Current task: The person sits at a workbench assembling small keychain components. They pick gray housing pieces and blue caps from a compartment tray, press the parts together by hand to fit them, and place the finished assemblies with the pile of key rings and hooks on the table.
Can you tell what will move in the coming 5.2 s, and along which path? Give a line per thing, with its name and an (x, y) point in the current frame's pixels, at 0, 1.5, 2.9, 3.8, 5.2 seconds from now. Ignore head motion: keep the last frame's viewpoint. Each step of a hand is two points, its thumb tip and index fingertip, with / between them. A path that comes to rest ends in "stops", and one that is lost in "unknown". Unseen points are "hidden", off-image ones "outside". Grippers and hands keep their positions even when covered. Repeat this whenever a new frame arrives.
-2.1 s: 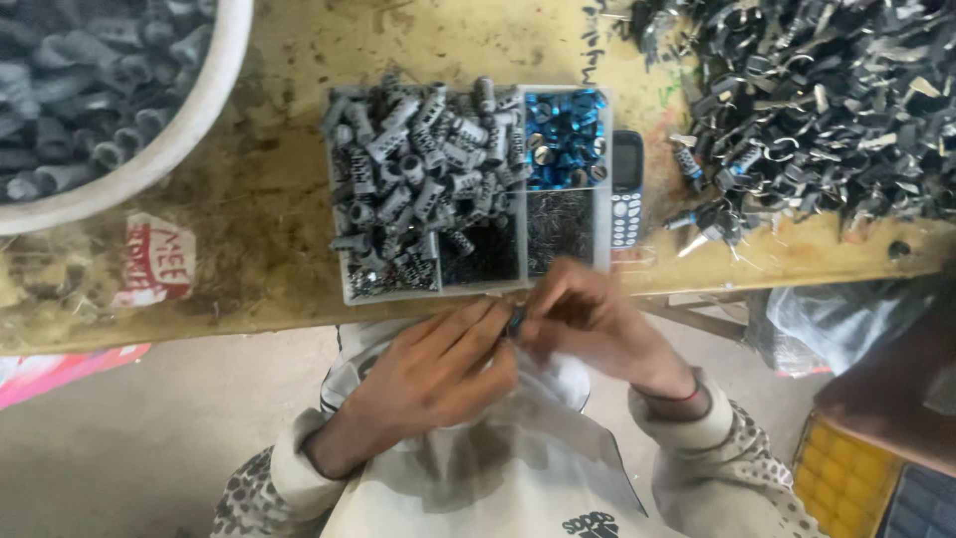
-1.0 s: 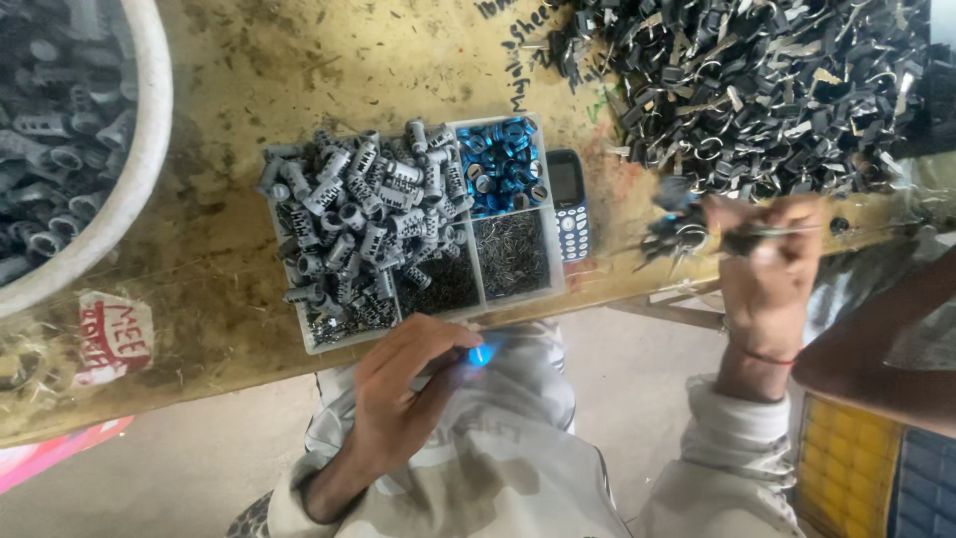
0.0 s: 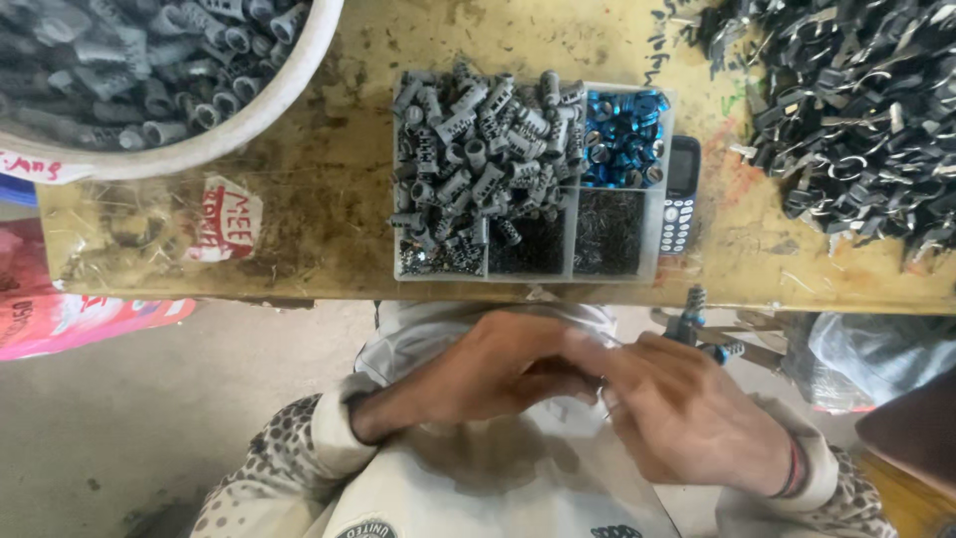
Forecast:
bunch of black keys with lock cylinders: (696, 335) (742, 197) stops
left hand: (586, 399)/(619, 372) (404, 277)/(408, 251) (506, 304)/(512, 282) (503, 303)/(510, 286) (522, 285)/(530, 271)
right hand: (630, 403)/(602, 339) (526, 247)/(524, 230) (540, 295)/(525, 295) (609, 235)/(618, 229) (547, 294)/(554, 278)

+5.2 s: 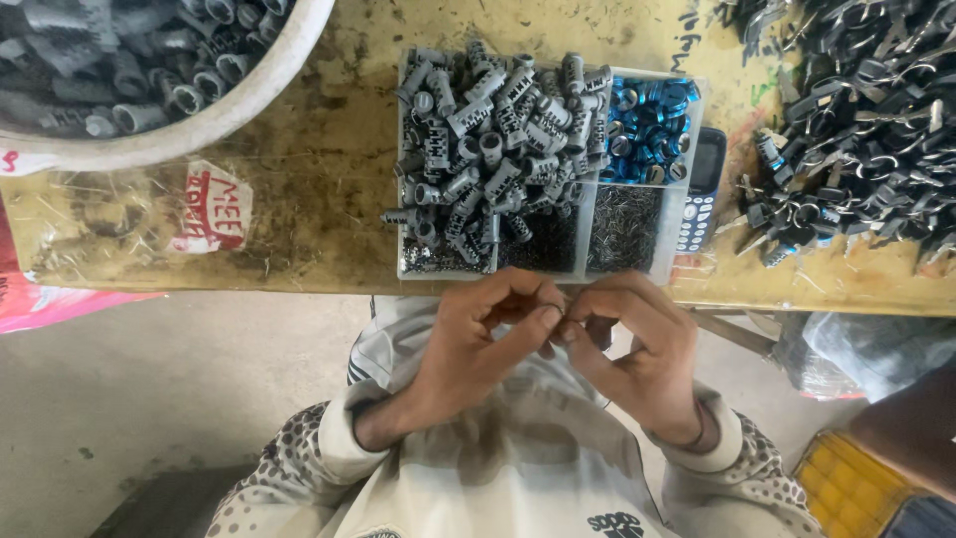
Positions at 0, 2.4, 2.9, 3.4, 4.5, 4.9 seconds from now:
left hand: (548, 319)/(556, 303) (490, 352)/(496, 336) (492, 352)/(498, 339) (488, 349)/(494, 334) (511, 329)/(516, 324) (514, 320)/(506, 317)

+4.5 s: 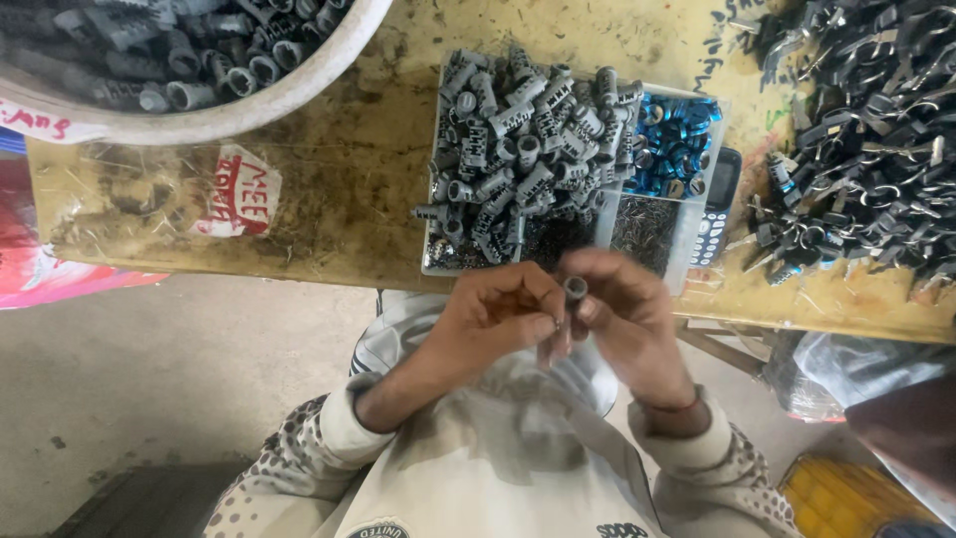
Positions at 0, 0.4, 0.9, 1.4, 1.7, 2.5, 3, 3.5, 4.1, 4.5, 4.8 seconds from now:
bunch of black keys with lock cylinders: (795, 236) (795, 236) (795, 236) (795, 236) (795, 236) (795, 236) (795, 236) (795, 236) (790, 213) (759, 318) (786, 325)
gray lock cylinder housing: (575, 291) (567, 305) (560, 313) (570, 319) (584, 314) (618, 303) (615, 319) (601, 312) (609, 321) hidden hidden
blue metal cap: hidden hidden hidden hidden hidden (636, 294) (648, 313) (603, 311) (619, 321) (637, 323) hidden
left hand: (549, 321)/(554, 316) (550, 313)/(542, 310) (549, 326)/(538, 325) (562, 331)/(571, 313) (562, 344)/(578, 328) (587, 329)/(612, 313) (586, 338)/(606, 327) (567, 348)/(595, 325) (608, 332)/(624, 304) (627, 335)/(656, 303) (598, 355)/(628, 324)
right hand: (576, 309)/(579, 261) (588, 297)/(573, 283) (580, 316)/(571, 301) (606, 272)/(610, 246) (682, 163)/(698, 154) (650, 306)/(656, 264) (652, 313)/(645, 289) (616, 325)/(608, 300) (765, 241)/(774, 217) (776, 336)/(765, 302) (687, 364)/(671, 313)

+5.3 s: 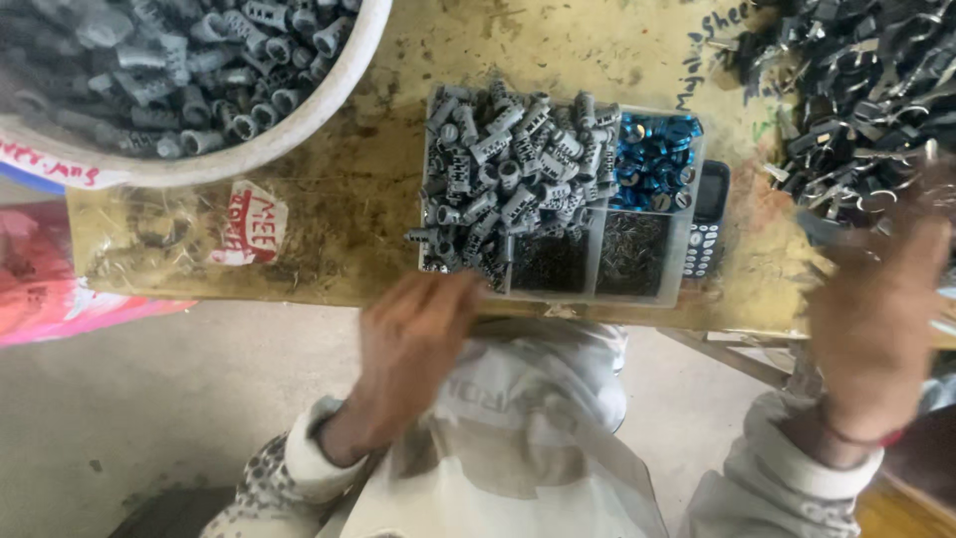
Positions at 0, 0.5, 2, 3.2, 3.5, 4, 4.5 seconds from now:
bunch of black keys with lock cylinders: (851, 232) (799, 253) stops
left hand: (482, 295)/(484, 286) (432, 314)/(453, 285) (539, 322)/(552, 297) (538, 340)/(548, 321) (534, 325)/(543, 309) (549, 315)/(558, 303) (552, 318)/(561, 308)
right hand: (805, 272)/(816, 244) (562, 295)/(570, 276) (577, 329)/(578, 315) (565, 333)/(566, 292) (626, 279)/(630, 259) (587, 304)/(602, 295) (580, 325)/(586, 317)

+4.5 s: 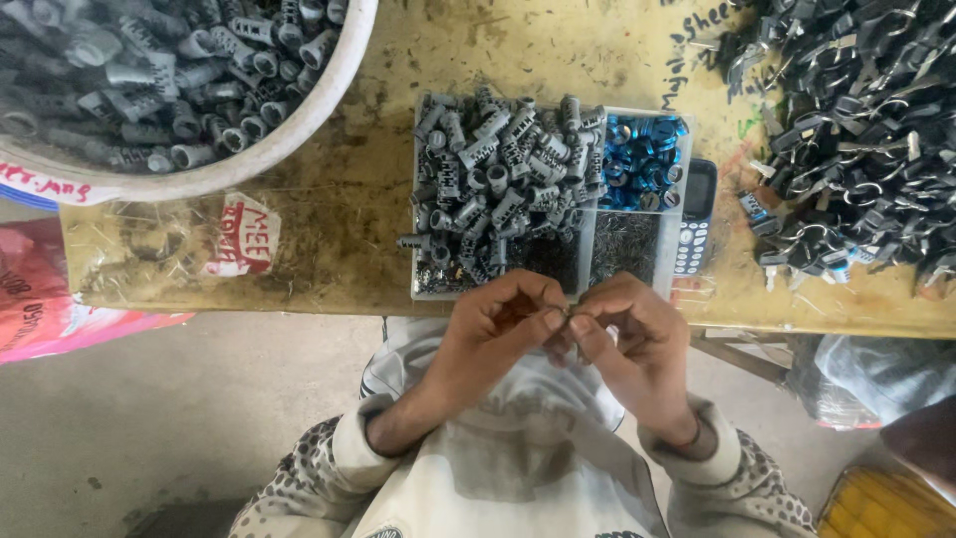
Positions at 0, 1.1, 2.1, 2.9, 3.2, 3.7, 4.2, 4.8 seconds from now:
gray lock cylinder housing: hidden hidden hidden (568, 320) (554, 331) (545, 337) (534, 323) (527, 328)
left hand: (550, 317)/(559, 307) (524, 334)/(530, 316) (515, 368)/(523, 355) (536, 356)/(538, 349) (537, 344)/(532, 338) (534, 355)/(525, 351) (535, 345)/(532, 312) (521, 350)/(523, 337)
right hand: (578, 323)/(583, 315) (550, 329)/(557, 323) (534, 360)/(537, 351) (578, 337)/(576, 297) (572, 324)/(559, 308) (568, 343)/(549, 325) (536, 342)/(549, 302) (626, 238)/(622, 224)

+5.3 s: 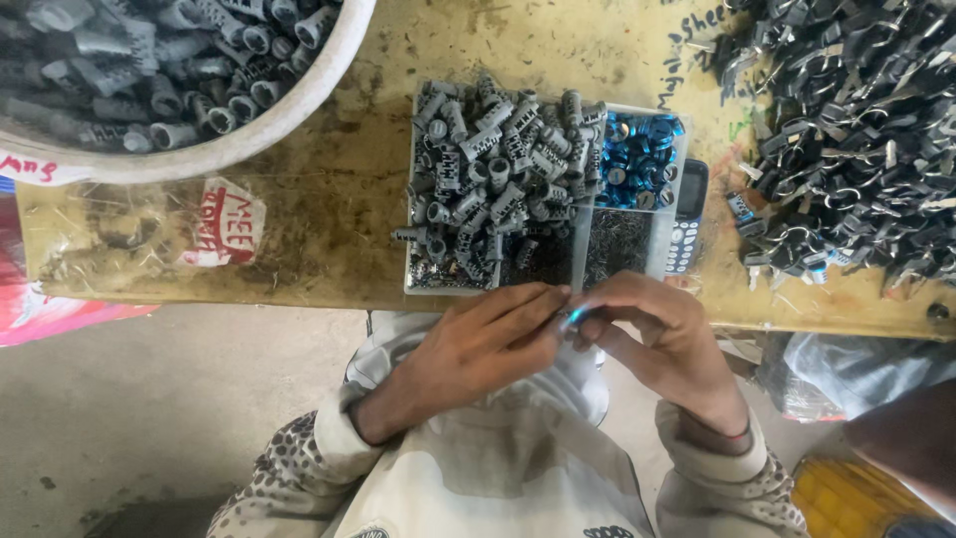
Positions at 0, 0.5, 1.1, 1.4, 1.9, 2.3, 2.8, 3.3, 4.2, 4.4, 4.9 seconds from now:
bunch of black keys with lock cylinders: (780, 247) (780, 247) (784, 231) (785, 242) (834, 316) (780, 358) (762, 370) (798, 331) (745, 257) stops
blue metal cap: (575, 315) (582, 326) (590, 341) (590, 355) (593, 358) (623, 373) hidden hidden hidden hidden hidden
left hand: (541, 343)/(545, 333) (563, 336)/(576, 310) (579, 347)/(589, 326) (580, 360)/(592, 341) (580, 369)/(599, 345) (607, 388)/(629, 351) (573, 389)/(617, 361) (576, 357)/(584, 304) (433, 311)/(427, 297) (432, 305)/(428, 294) (472, 300)/(478, 282)
right hand: (592, 332)/(580, 303) (578, 332)/(588, 297) (763, 272)/(761, 249) (773, 279)/(779, 258) (953, 343)/outside (671, 368)/(705, 360) (667, 387)/(638, 338) (764, 328)/(773, 301) (558, 285)/(562, 271) (557, 282)/(563, 264) (551, 280)/(554, 264)

